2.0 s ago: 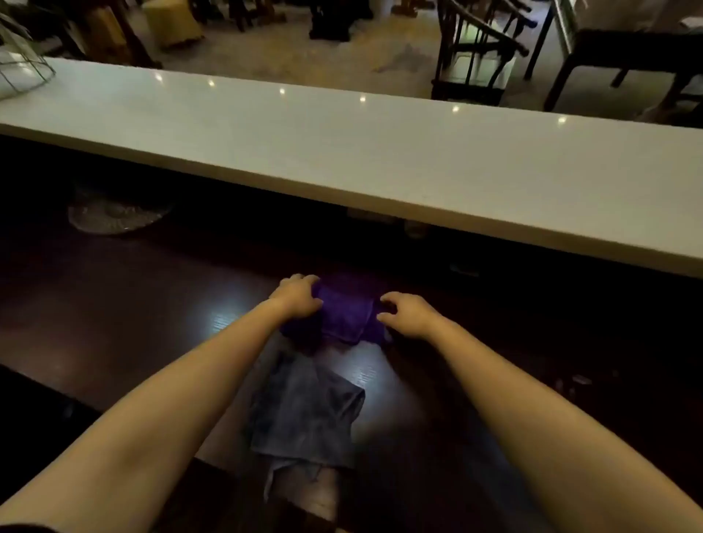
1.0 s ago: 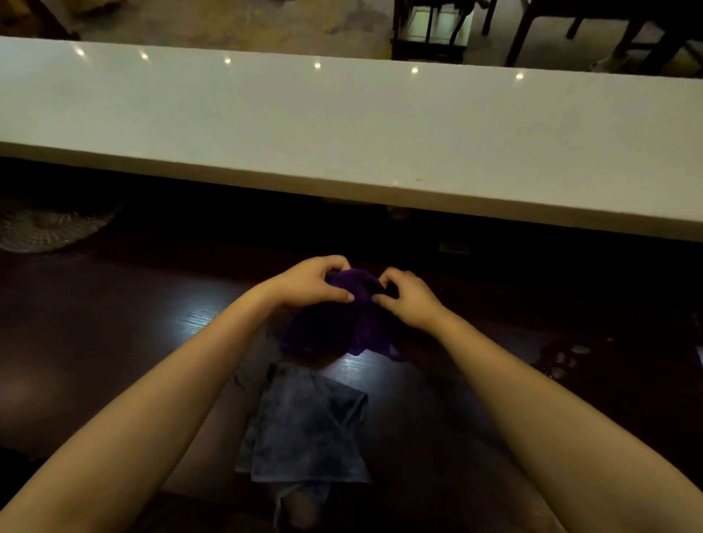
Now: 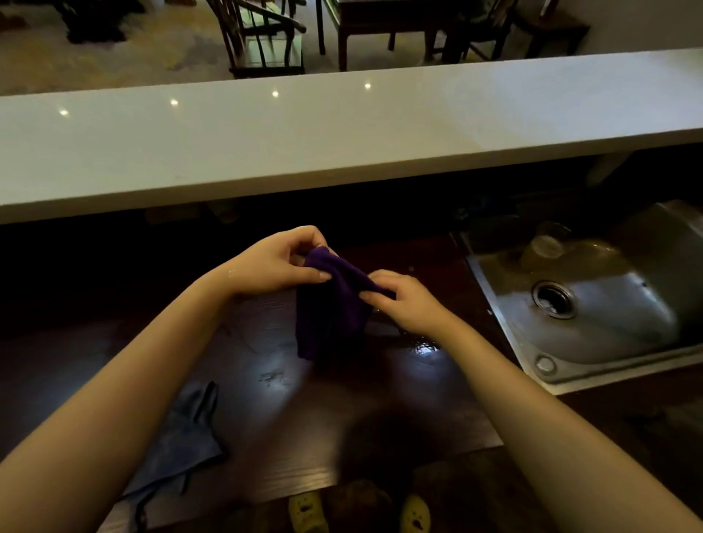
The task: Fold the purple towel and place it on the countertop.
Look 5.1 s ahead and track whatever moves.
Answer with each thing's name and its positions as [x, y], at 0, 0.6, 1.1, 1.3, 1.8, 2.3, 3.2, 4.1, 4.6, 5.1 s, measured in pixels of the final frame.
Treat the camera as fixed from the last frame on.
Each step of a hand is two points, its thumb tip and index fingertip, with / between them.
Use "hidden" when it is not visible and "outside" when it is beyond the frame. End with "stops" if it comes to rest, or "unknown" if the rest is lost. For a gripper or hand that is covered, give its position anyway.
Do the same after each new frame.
purple towel: [332, 302] [420, 337] [447, 338] [441, 335] [415, 334] [466, 373] [451, 300] [374, 321] [380, 297] [242, 308]
left hand: [326, 278]/[325, 262] [399, 307]/[409, 299] [419, 327]/[418, 303] [416, 321]/[414, 298] [375, 313]/[383, 300] [417, 358]/[418, 333] [301, 312]/[283, 290] [299, 311]/[283, 289] [220, 334]/[201, 306] [182, 345]/[169, 317]
right hand: [362, 295]/[355, 290] [457, 323]/[450, 320] [458, 343]/[457, 330] [454, 320]/[442, 314] [438, 309]/[434, 307] [488, 344]/[491, 349] [424, 311]/[435, 280] [350, 337]/[354, 300] [352, 297]/[373, 270] [209, 318]/[229, 284]

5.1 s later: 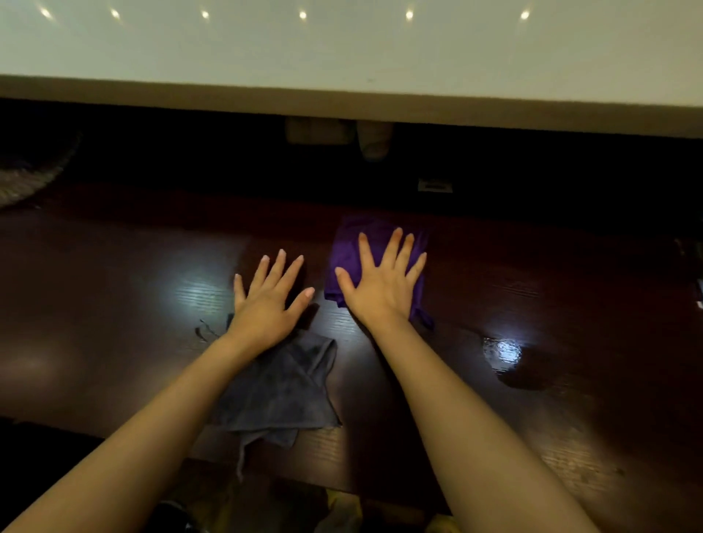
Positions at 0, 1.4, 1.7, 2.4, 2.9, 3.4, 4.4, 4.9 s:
purple towel: [377, 266] [492, 396] [388, 376] [563, 451] [666, 449] [665, 460] [543, 310] [294, 255]
left hand: [308, 289]/[299, 253] [301, 356]/[285, 315] [300, 353]/[286, 316] [296, 350]/[283, 313] [594, 450]/[576, 388] outside/[682, 435] [515, 290]/[527, 269] [235, 235]/[240, 214]
right hand: [339, 266]/[366, 232] [449, 392]/[488, 360] [344, 384]/[373, 340] [552, 483]/[554, 425] [654, 468]/[674, 418] outside [613, 295]/[595, 278] [323, 235]/[323, 225]

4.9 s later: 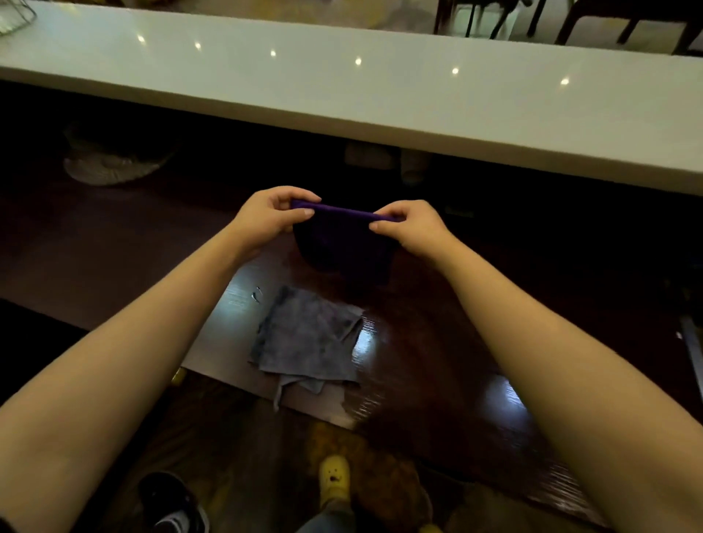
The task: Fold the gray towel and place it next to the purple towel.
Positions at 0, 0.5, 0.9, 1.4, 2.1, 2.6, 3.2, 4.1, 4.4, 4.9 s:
purple towel: [345, 242] [332, 251] stops
gray towel: [309, 336] [309, 336] [309, 336] [308, 339] [312, 336] [344, 360] [392, 370] [618, 457] [611, 466] [619, 427]
left hand: [309, 217]/[317, 202] [306, 219]/[305, 199] [296, 314]/[292, 280] [279, 323]/[270, 312] [285, 329]/[276, 321] [283, 319]/[289, 317] [346, 355]/[346, 311] [450, 385]/[440, 342] [459, 387]/[449, 345] [510, 379]/[497, 335]
right hand: [371, 227]/[371, 221] [357, 227]/[361, 211] [313, 325]/[322, 303] [335, 322]/[331, 303] [290, 346]/[298, 310] [335, 374]/[334, 344] [350, 371]/[366, 337] [588, 449]/[599, 413] [571, 457]/[597, 427] [584, 413]/[602, 383]

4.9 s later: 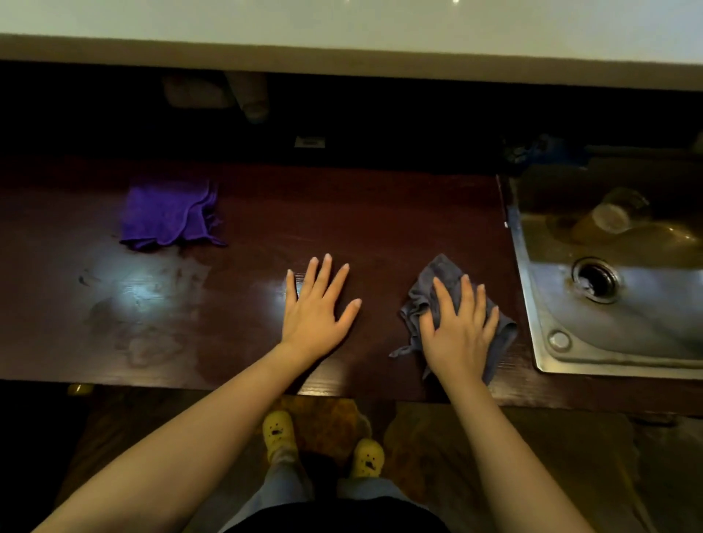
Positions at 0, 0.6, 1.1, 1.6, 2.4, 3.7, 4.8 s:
gray towel: [455, 316] [465, 243] [327, 262] [235, 248] [269, 244] [455, 219] [391, 357]
left hand: [356, 299]/[344, 261] [357, 296]/[343, 260] [243, 299]/[227, 264] [222, 304]/[190, 274] [232, 308]/[215, 272] [326, 281]/[313, 244] [327, 282]/[313, 243]
right hand: [426, 312]/[440, 282] [434, 237]/[449, 210] [294, 265]/[306, 236] [200, 258]/[205, 226] [244, 253]/[241, 224] [433, 213]/[443, 190] [358, 366]/[367, 326]

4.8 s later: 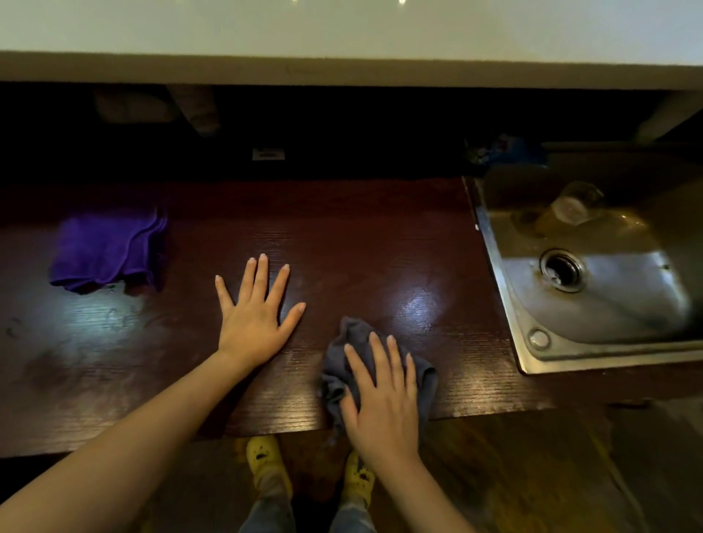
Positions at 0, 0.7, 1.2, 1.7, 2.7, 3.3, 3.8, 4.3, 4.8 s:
gray towel: [377, 378] [445, 247] [310, 229] [277, 350] [382, 294] [232, 360] [241, 377] [317, 345] [385, 371]
left hand: [302, 303]/[283, 263] [300, 305]/[283, 263] [227, 315]/[214, 275] [178, 318]/[167, 282] [179, 317]/[170, 282] [220, 325]/[209, 278] [244, 337]/[247, 321] [293, 369]/[298, 269] [378, 359]/[366, 346]
right hand: [343, 392]/[349, 346] [420, 241]/[432, 216] [281, 229]/[289, 202] [247, 361]/[244, 322] [356, 292]/[379, 269] [251, 338]/[269, 298] [259, 358]/[270, 343] [339, 317]/[324, 303] [388, 389]/[393, 327]

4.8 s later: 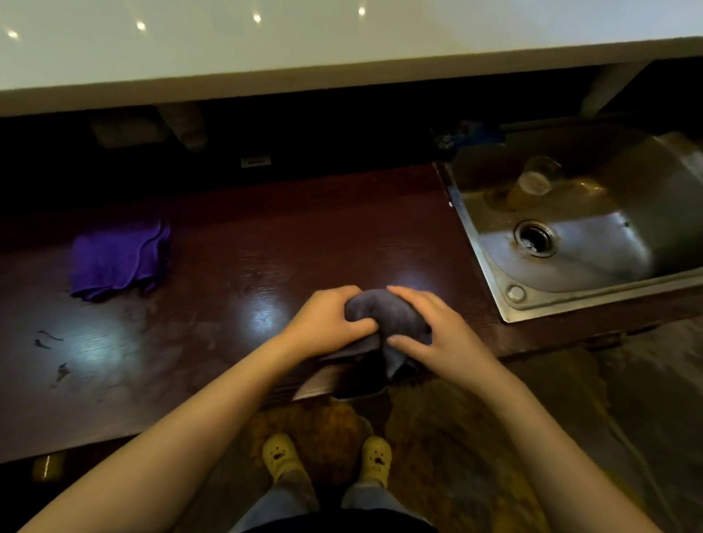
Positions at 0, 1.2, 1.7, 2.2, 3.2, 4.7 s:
gray towel: [381, 327] [439, 294] [401, 190] [375, 225] [301, 189] [204, 287]
left hand: [374, 318]/[363, 311] [290, 268]/[269, 241] [276, 266]/[251, 241] [277, 266]/[251, 241] [209, 303]/[199, 268] [132, 312]/[130, 286]
right hand: [386, 341]/[384, 289] [413, 312]/[429, 274] [382, 201]/[393, 176] [352, 241]/[364, 220] [275, 198]/[293, 178] [178, 315]/[188, 279]

